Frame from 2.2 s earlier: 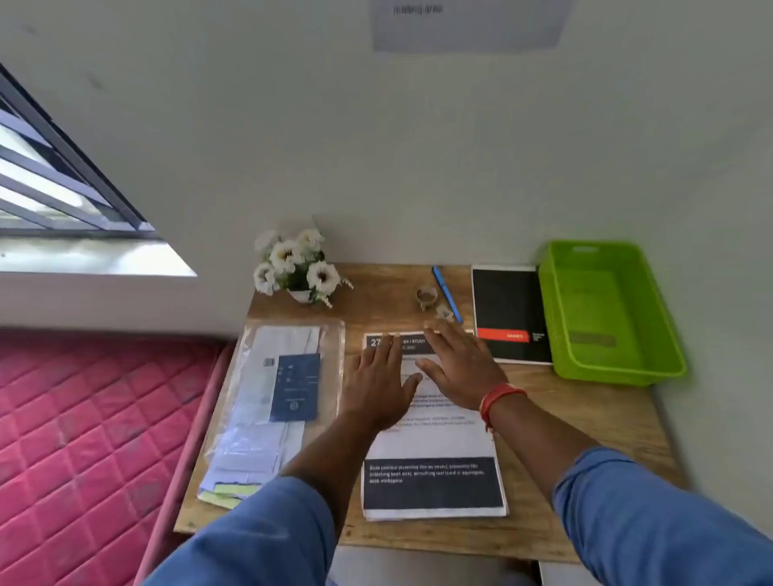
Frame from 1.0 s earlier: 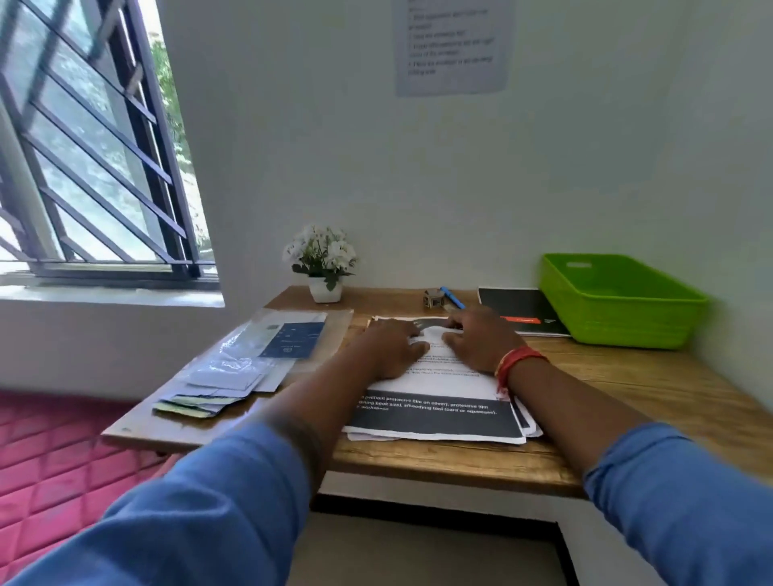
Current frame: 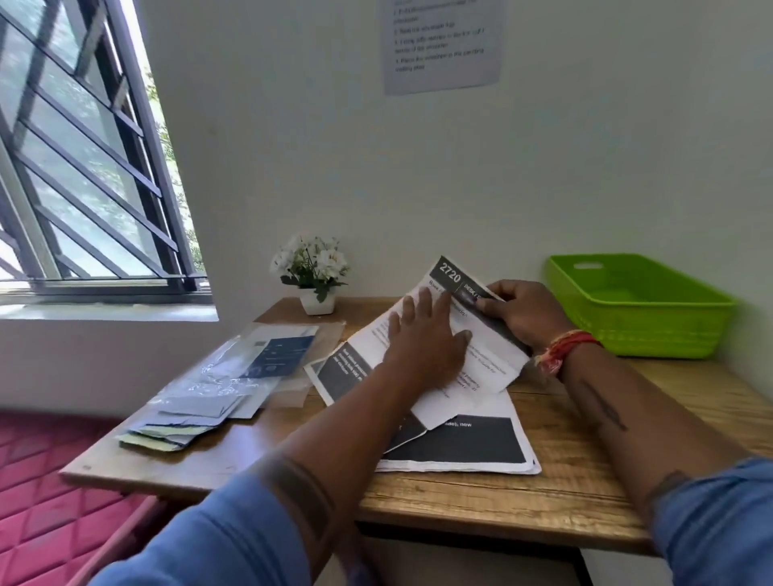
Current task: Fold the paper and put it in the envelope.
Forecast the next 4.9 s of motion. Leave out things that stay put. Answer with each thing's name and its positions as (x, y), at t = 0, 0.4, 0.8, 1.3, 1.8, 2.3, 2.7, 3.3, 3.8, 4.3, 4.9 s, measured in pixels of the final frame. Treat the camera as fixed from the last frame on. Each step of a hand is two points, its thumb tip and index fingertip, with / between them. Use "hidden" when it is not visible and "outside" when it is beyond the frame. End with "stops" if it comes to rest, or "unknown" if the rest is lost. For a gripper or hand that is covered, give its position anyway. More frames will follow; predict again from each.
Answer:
printed paper sheet: (417, 350) (437, 313) (409, 332) (385, 359) stops
left hand: (466, 328)/(445, 286) (472, 299)/(454, 257) (446, 326)/(445, 300) (421, 339)/(428, 346) (408, 330)/(422, 302) (427, 341)/(445, 331) (427, 340)/(443, 329) (425, 340)/(428, 338) (424, 338)/(430, 332) (426, 337)/(431, 326) (428, 339)/(432, 334)
right hand: (477, 306)/(476, 302) (514, 279)/(509, 273) (476, 321)/(477, 318) (444, 329)/(440, 337) (438, 348)/(439, 342) (439, 351)/(450, 342) (456, 382)/(463, 361) (456, 333)/(441, 336) (450, 329)/(435, 325) (442, 355)/(442, 324) (439, 357)/(439, 332)

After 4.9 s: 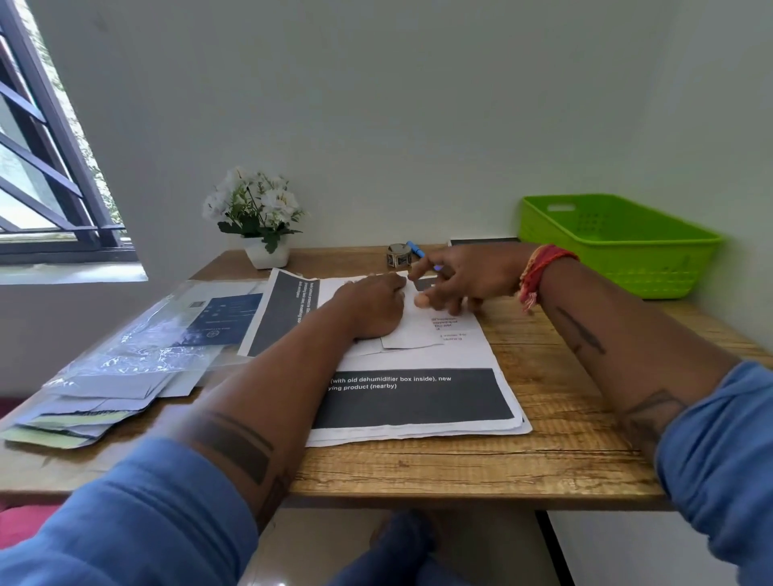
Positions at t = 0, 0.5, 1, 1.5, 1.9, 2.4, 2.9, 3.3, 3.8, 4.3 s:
printed paper sheet: (345, 312) (349, 315) (350, 315) (379, 315) (373, 312) (365, 315) (361, 307) (366, 312) stops
left hand: (399, 290)/(402, 284) (400, 291)/(399, 255) (396, 290)/(398, 250) (404, 291)/(399, 281) (381, 235)/(388, 278) (366, 279)/(343, 239) (372, 291)/(381, 273) (368, 294)/(392, 288) (368, 290)/(388, 278) (373, 288)/(385, 276)
right hand: (415, 309)/(411, 281) (403, 276)/(401, 259) (404, 269)/(409, 252) (418, 265)/(432, 246) (399, 258)/(396, 258) (388, 299)/(385, 292) (387, 299)/(398, 293) (391, 289)/(407, 285) (404, 318)/(418, 305) (416, 324)/(423, 307)

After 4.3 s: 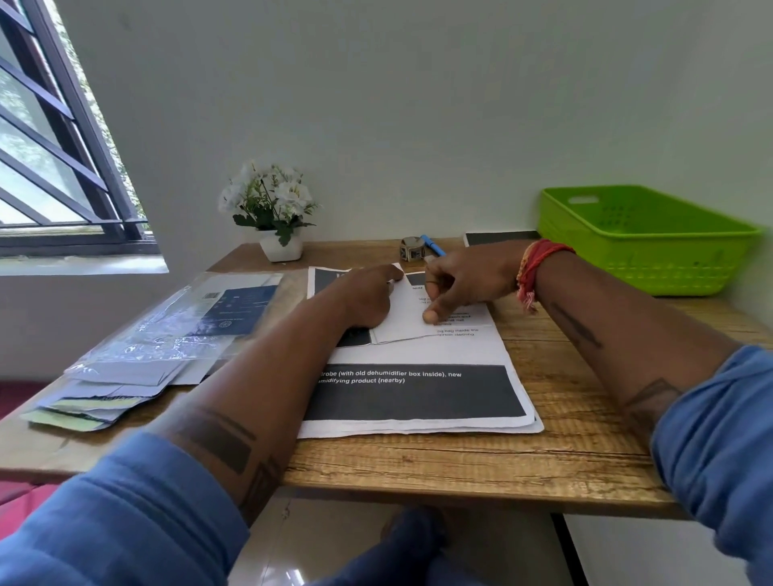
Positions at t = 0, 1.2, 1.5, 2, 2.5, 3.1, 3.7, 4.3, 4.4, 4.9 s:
printed paper sheet: (382, 307) (395, 314) (395, 317) (410, 307) (381, 295) (386, 298) (383, 303) stops
left hand: (384, 282)/(397, 270) (401, 288)/(404, 277) (407, 289)/(413, 281) (404, 282)/(408, 277) (375, 234)/(382, 267) (367, 275)/(373, 267) (364, 286)/(395, 271) (363, 287)/(396, 268) (364, 286)/(396, 269) (362, 287)/(389, 269)
right hand: (426, 318)/(433, 301) (410, 269)/(410, 273) (414, 257)/(416, 257) (418, 261)/(429, 229) (395, 265)/(396, 265) (399, 283)/(396, 278) (396, 291)/(414, 285) (413, 326)/(420, 303) (409, 301)/(416, 289) (419, 276)/(393, 275)

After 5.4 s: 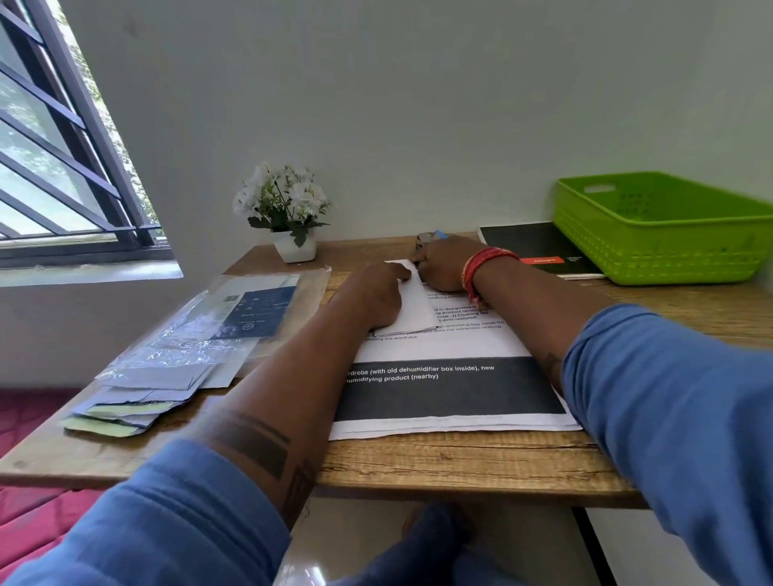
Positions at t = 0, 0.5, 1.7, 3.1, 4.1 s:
white envelope with yellow strip: hidden hidden hidden (114, 367) (25, 400)
stack of white envelopes: (141, 394) (141, 394) (141, 394) (151, 394) (129, 414)
left hand: (382, 284)/(407, 264) (382, 286)/(407, 266) (384, 255)/(396, 254) (80, 392)/(112, 349) (42, 395)/outside
right hand: (427, 266)/(419, 273) (417, 287)/(425, 257) (408, 273)/(407, 270) (142, 359)/(126, 350) (63, 382)/(76, 393)

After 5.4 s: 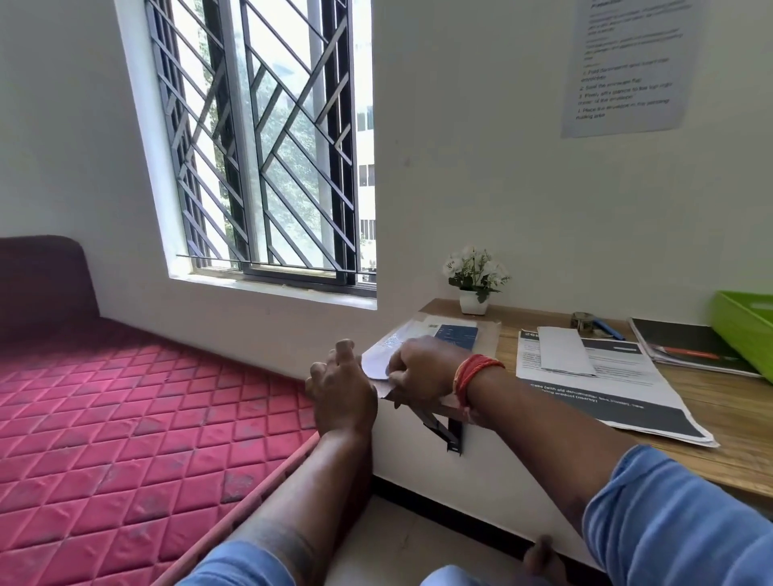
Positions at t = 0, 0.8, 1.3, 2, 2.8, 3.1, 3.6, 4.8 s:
printed paper sheet: (564, 350) (564, 350) (564, 350) (564, 350) (564, 350) (582, 347) (581, 346) (610, 330)
white envelope with yellow strip: (379, 360) (434, 341) (443, 358) (485, 356) (490, 361) (492, 360) (491, 359) (510, 352)
stack of white envelopes: (379, 384) (395, 366) stops
left hand: (354, 368)/(350, 352) (380, 265)/(392, 256) (487, 288)/(480, 302) (538, 310)/(546, 313) (559, 338)/(573, 341) (549, 338)/(564, 342) (553, 339)/(574, 341) (609, 362)/(583, 347)
right hand: (392, 374)/(397, 383) (406, 259)/(394, 240) (494, 315)/(495, 294) (560, 321)/(576, 340) (572, 337)/(572, 333) (573, 334)/(578, 336) (570, 335)/(571, 331) (622, 320)/(608, 304)

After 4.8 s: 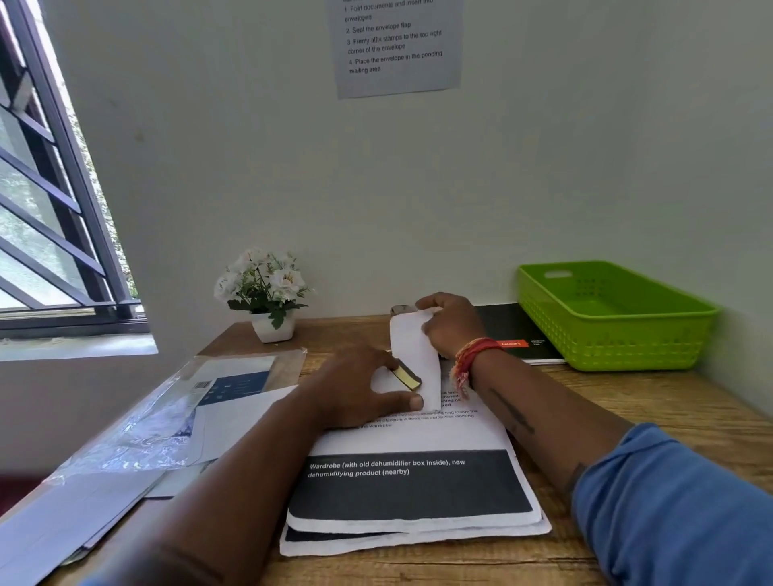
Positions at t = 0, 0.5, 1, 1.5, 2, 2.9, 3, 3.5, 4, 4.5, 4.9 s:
printed paper sheet: (414, 356) (415, 357) (438, 331) (439, 307) (420, 333) (395, 360) (399, 352) (400, 369) (399, 373) hidden hidden
white envelope with yellow strip: (302, 408) (295, 420) (296, 420) (294, 420) (295, 418) (292, 418) (293, 418) (294, 416) (301, 412) (313, 408) (320, 403)
left hand: (420, 397)/(399, 369) (415, 389)/(388, 373) (423, 400)/(405, 380) (418, 391)/(390, 369) (419, 390)/(392, 363) (415, 383)/(394, 315) (417, 385)/(396, 314) (419, 385)/(401, 315) (424, 387)/(409, 316) (431, 385)/(416, 325) (399, 371)/(403, 373)
right hand: (436, 323)/(420, 305) (436, 320)/(421, 314) (456, 303)/(446, 288) (444, 300)/(441, 282) (404, 336)/(411, 323) (403, 337)/(402, 341) (421, 328)/(415, 327) (405, 357)/(411, 360) (410, 367)/(396, 366) (406, 354)/(408, 360) (410, 354)/(415, 367)

